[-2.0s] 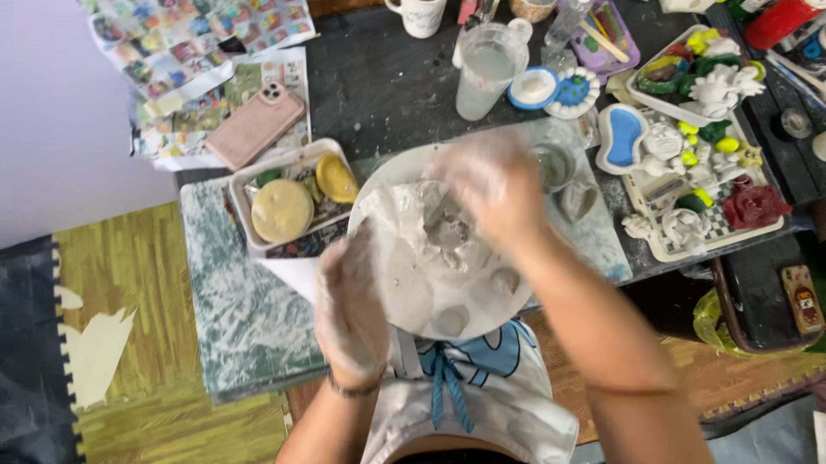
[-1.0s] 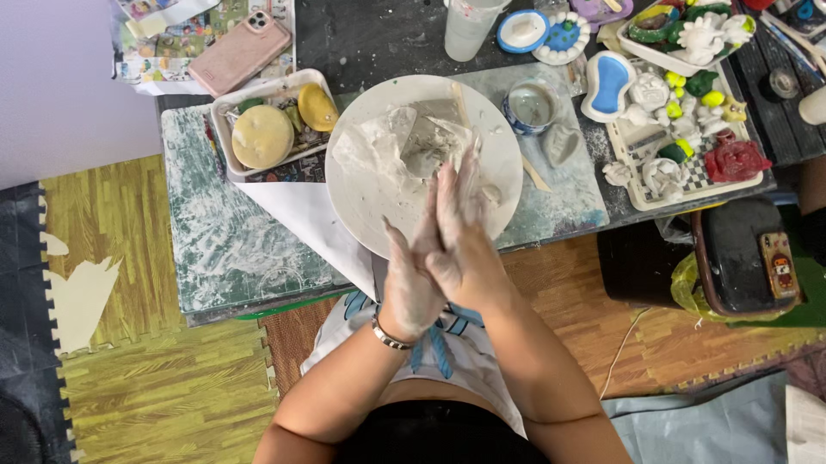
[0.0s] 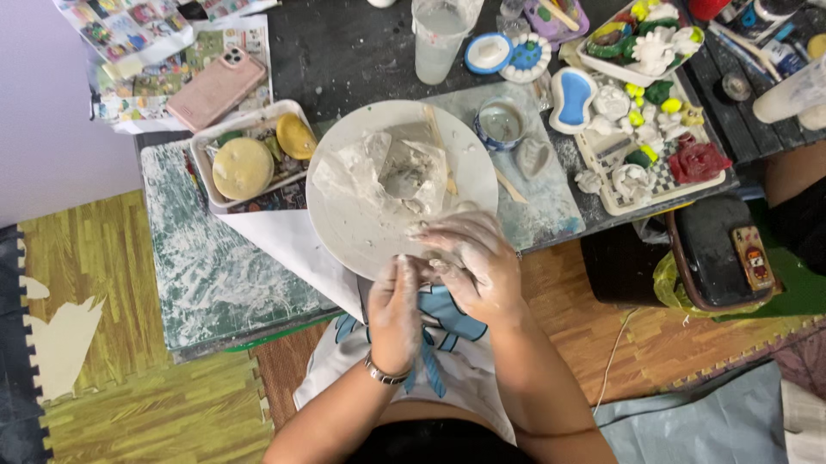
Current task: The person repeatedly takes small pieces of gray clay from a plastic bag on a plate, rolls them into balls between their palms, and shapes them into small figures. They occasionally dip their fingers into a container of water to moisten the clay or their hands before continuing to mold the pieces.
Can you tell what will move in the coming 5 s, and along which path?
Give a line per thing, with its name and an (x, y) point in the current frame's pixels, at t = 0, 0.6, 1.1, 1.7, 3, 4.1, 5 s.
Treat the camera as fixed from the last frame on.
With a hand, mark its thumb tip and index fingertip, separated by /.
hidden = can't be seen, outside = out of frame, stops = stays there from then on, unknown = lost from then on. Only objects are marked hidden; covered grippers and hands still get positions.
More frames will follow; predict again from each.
small gray clay bit: (427, 268) (423, 265) (434, 273) (425, 274) (487, 242) hidden hidden
left hand: (404, 264)/(427, 269) (402, 266)/(410, 262) (404, 269)/(419, 270) (410, 270)/(414, 248) (440, 293)/(434, 253) (410, 323)/(444, 284) (413, 318)/(435, 278)
right hand: (440, 261)/(430, 237) (471, 251)/(459, 237) (446, 273)/(438, 251) (424, 292)/(420, 255) (489, 252)/(492, 241) (459, 333)/(462, 306) (430, 320)/(426, 290)

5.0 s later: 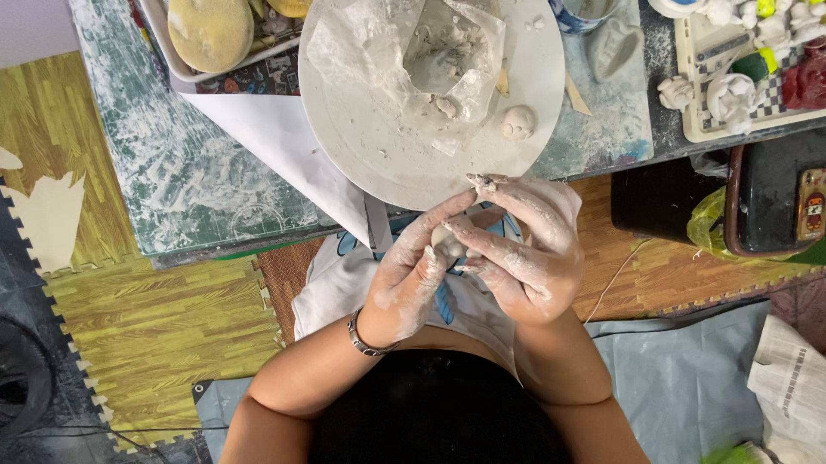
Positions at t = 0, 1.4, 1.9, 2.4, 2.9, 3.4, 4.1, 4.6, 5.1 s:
gray clay ball figure with small bumps: (448, 241) (457, 254) (457, 256) (466, 257) (460, 256) (454, 250) (451, 231) (451, 225) (451, 217)
left hand: (433, 256)/(465, 198) (427, 281)/(467, 215) (453, 284)/(456, 198) (461, 288)/(470, 206) (469, 288)/(458, 212) (436, 285)/(470, 214) (427, 253)/(471, 222) (447, 243)/(471, 207) (439, 231)/(467, 209)
right hand: (459, 264)/(457, 221) (509, 297)/(502, 203) (493, 345)/(500, 250) (509, 329)/(516, 238) (528, 320)/(487, 227) (525, 309)/(503, 215) (502, 275)/(500, 192) (478, 234)/(471, 190) (489, 233)/(486, 175)

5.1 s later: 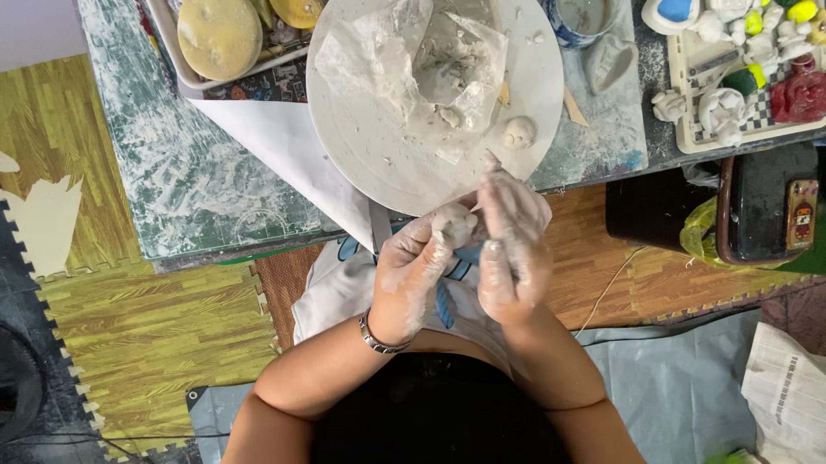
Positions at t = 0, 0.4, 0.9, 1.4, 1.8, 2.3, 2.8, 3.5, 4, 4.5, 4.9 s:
gray clay ball figure with small bumps: (453, 224) (462, 232) (457, 231) (453, 217) (459, 228) (462, 233) (425, 202) (410, 192) stops
left hand: (441, 239)/(468, 217) (450, 250)/(470, 225) (452, 235)/(466, 216) (439, 220)/(463, 199) (470, 255)/(452, 189) (479, 258)/(448, 190) (435, 227)/(428, 167) (398, 229)/(383, 141) (403, 230)/(382, 137) (420, 113)/(423, 75) (427, 101)/(437, 108)
right hand: (491, 241)/(487, 185) (479, 235)/(481, 199) (476, 227)/(476, 207) (456, 243)/(469, 175) (512, 225)/(477, 187) (508, 231)/(472, 198) (526, 239)/(508, 157) (476, 147)/(475, 113) (445, 129)/(443, 110) (457, 131)/(463, 108) (481, 103)/(488, 100)

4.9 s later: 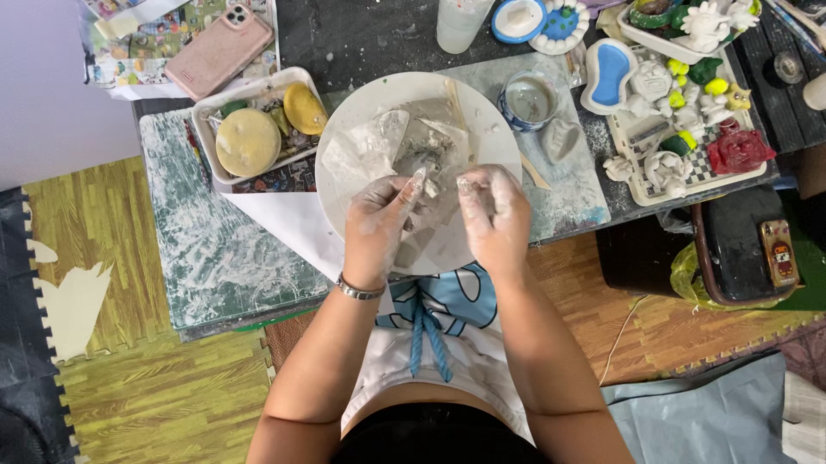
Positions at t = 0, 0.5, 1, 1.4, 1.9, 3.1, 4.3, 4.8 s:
small gray clay piece: (427, 187) (438, 177) (445, 182) hidden hidden hidden (449, 178) (454, 179)
left hand: (416, 185)/(425, 189) (426, 194)/(427, 189) (435, 195)/(436, 181) (407, 172)/(405, 158) (415, 192)/(420, 141) (428, 174)/(417, 163) (442, 171)/(443, 142) (446, 169)/(439, 148)
right hand: (456, 183)/(461, 181) (444, 181)/(441, 190) (455, 186)/(442, 176) (464, 171)/(449, 184) (453, 156)/(444, 150) (470, 154)/(463, 151) (461, 184)/(464, 171) (454, 182)/(450, 178)

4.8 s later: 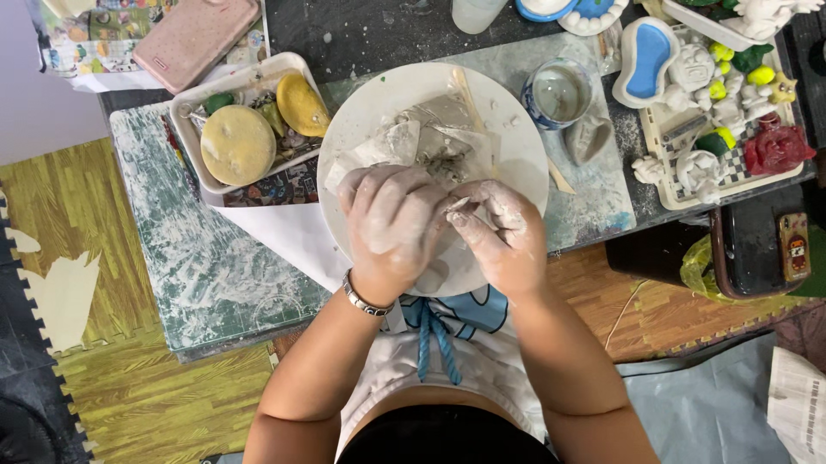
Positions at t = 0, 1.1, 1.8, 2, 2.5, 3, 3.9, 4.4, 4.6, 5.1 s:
small gray clay piece: (457, 208) (457, 192) (500, 168) (536, 11) hidden hidden hidden hidden hidden hidden
left hand: (450, 204)/(442, 183) (455, 206)/(451, 194) (447, 215)/(445, 200) (444, 222)/(437, 208) (434, 221)/(443, 196) (431, 215)/(443, 185) (432, 224)/(445, 197) (448, 231)/(445, 210) (447, 229)/(456, 200) (448, 228)/(447, 208)
right hand: (458, 212)/(453, 204) (464, 200)/(452, 209) (528, 146)/(521, 142) (539, 25)/(550, 25) outside outside outside outside outside outside

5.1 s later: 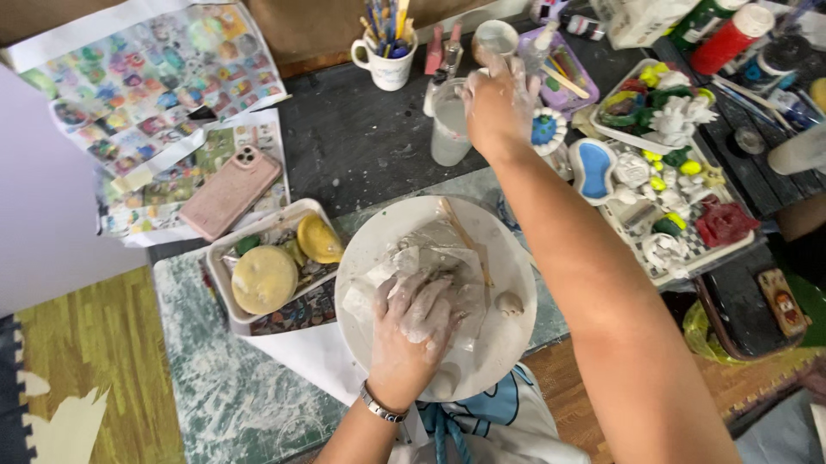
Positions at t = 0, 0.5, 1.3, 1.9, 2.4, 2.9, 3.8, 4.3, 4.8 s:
left hand: (454, 316)/(450, 299) (454, 311)/(449, 297) (313, 281)/(326, 217) (371, 361)/(403, 292) (463, 376)/(472, 335) (528, 428)/(521, 387) (521, 403)/(513, 384) (495, 397)/(497, 391) (500, 405)/(499, 402)
right hand: (460, 92)/(465, 90) (464, 87)/(471, 85) (381, 338)/(360, 310) (389, 386)/(394, 294) (494, 349)/(468, 279) (553, 348)/(457, 296) (549, 313)/(457, 292) (519, 448)/(500, 384) (537, 430)/(500, 408)

